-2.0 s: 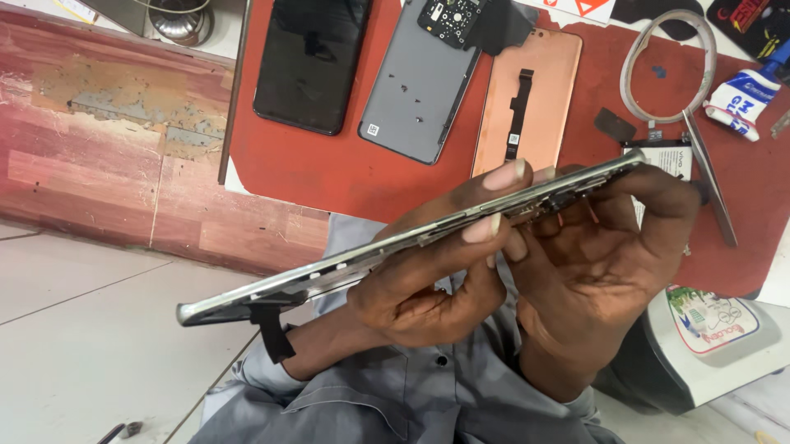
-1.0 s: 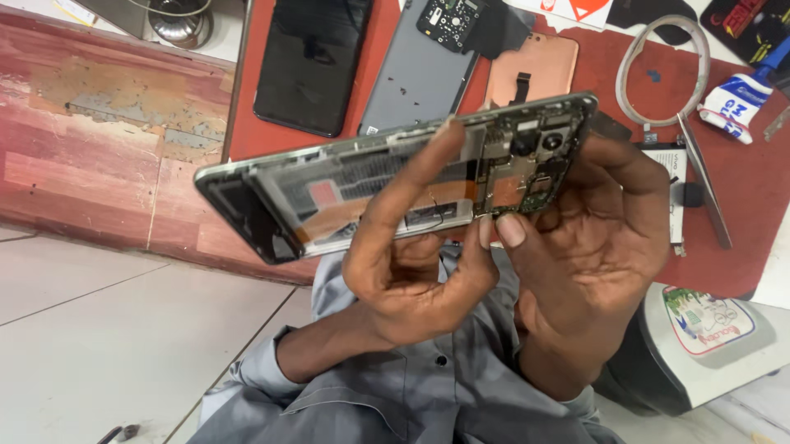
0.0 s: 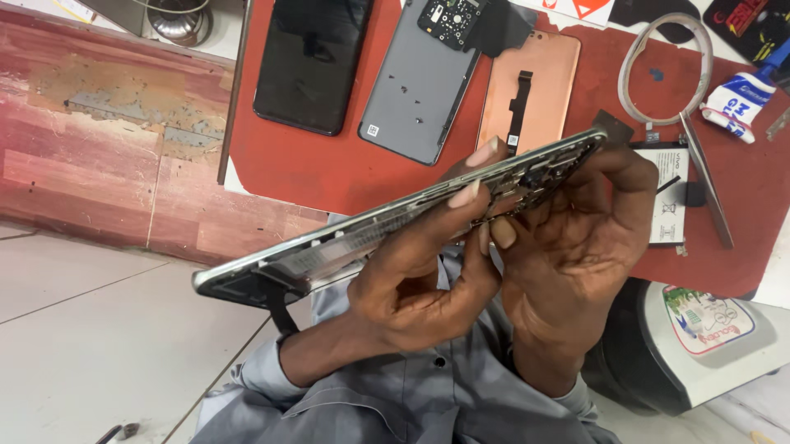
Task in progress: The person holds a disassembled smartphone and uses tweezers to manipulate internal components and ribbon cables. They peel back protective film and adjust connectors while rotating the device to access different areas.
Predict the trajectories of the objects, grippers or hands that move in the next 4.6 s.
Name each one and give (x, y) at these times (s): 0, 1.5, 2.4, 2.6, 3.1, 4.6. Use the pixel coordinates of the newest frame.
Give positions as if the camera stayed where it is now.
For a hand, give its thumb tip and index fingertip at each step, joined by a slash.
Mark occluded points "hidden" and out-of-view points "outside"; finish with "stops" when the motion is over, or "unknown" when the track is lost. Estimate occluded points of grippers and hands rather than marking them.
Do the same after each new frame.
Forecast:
disassembled smartphone frame: (405, 224) (390, 178) (401, 145) (414, 161) (420, 143) (439, 161)
left hand: (487, 234)/(472, 187) (472, 226)/(420, 140) (474, 205)/(442, 121) (467, 220)/(434, 128) (404, 216)/(260, 150) (474, 196)/(284, 147)
right hand: (505, 223)/(589, 160) (492, 206)/(565, 136) (500, 204)/(592, 127) (498, 193)/(532, 153) (468, 210)/(474, 194) (477, 229)/(498, 220)

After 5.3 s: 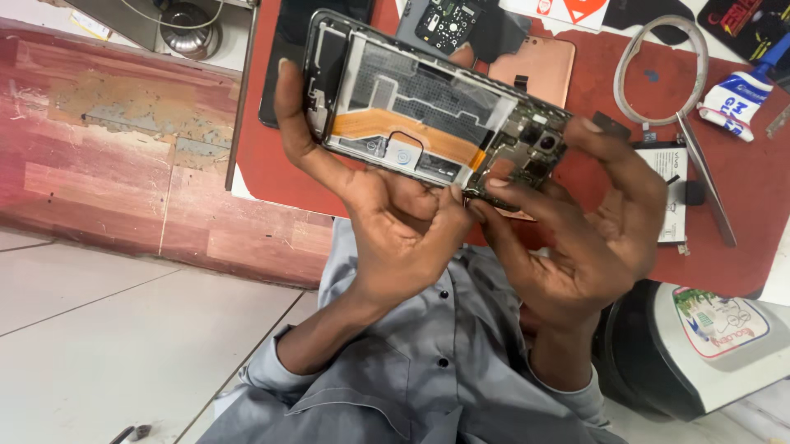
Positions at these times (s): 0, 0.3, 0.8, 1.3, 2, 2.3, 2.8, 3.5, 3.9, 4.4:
disassembled smartphone frame: (432, 115) (426, 123) (416, 115) (428, 123) (427, 126) (427, 125) (430, 128) (427, 132) stops
left hand: (468, 178)/(288, 89) (459, 193)/(301, 118) (456, 194)/(307, 116) (449, 203)/(304, 94) (458, 213)/(316, 93) (460, 216)/(321, 106) (461, 219)/(326, 103) (466, 215)/(337, 115) (465, 225)/(325, 110) (451, 228)/(322, 120)
right hand: (475, 201)/(506, 181) (473, 197)/(486, 189) (470, 178)/(490, 164) (494, 186)/(523, 176) (487, 201)/(505, 196) (486, 194)/(505, 186) (488, 190)/(509, 186) (481, 204)/(501, 196) (480, 211)/(502, 201) (478, 211)/(501, 202)

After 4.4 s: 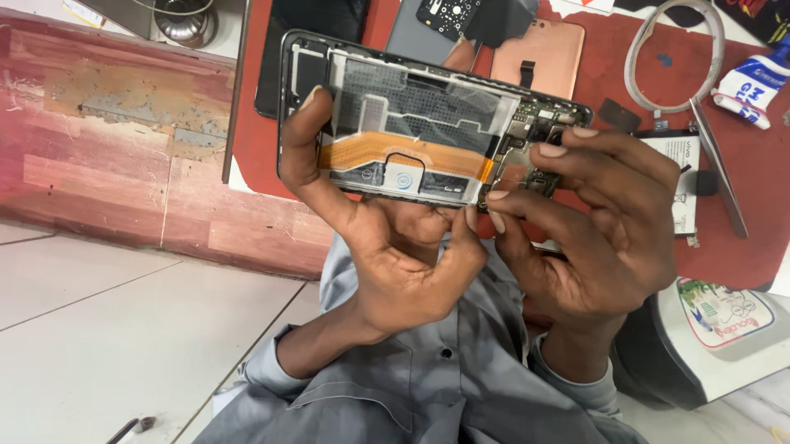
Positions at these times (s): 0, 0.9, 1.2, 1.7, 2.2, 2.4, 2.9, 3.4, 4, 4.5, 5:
disassembled smartphone frame: (432, 126) (422, 132) (425, 137) (422, 132) (409, 147) (406, 143) (409, 139) (403, 152) (407, 193) (429, 214) (426, 199)
left hand: (455, 221)/(320, 110) (466, 216)/(344, 148) (463, 220)/(329, 139) (461, 216)/(327, 125) (472, 211)/(343, 166) (467, 210)/(339, 162) (467, 212)/(328, 140) (460, 219)/(348, 166) (463, 253)/(421, 131) (370, 282)/(464, 159) (415, 271)/(450, 145)
right hand: (482, 203)/(506, 194) (473, 213)/(500, 196) (486, 216)/(512, 198) (487, 207)/(514, 195) (479, 207)/(510, 198) (478, 209)/(510, 199) (486, 216)/(508, 207) (486, 214)/(498, 218) (536, 227)/(617, 145) (522, 220)/(607, 141) (525, 217)/(604, 141)

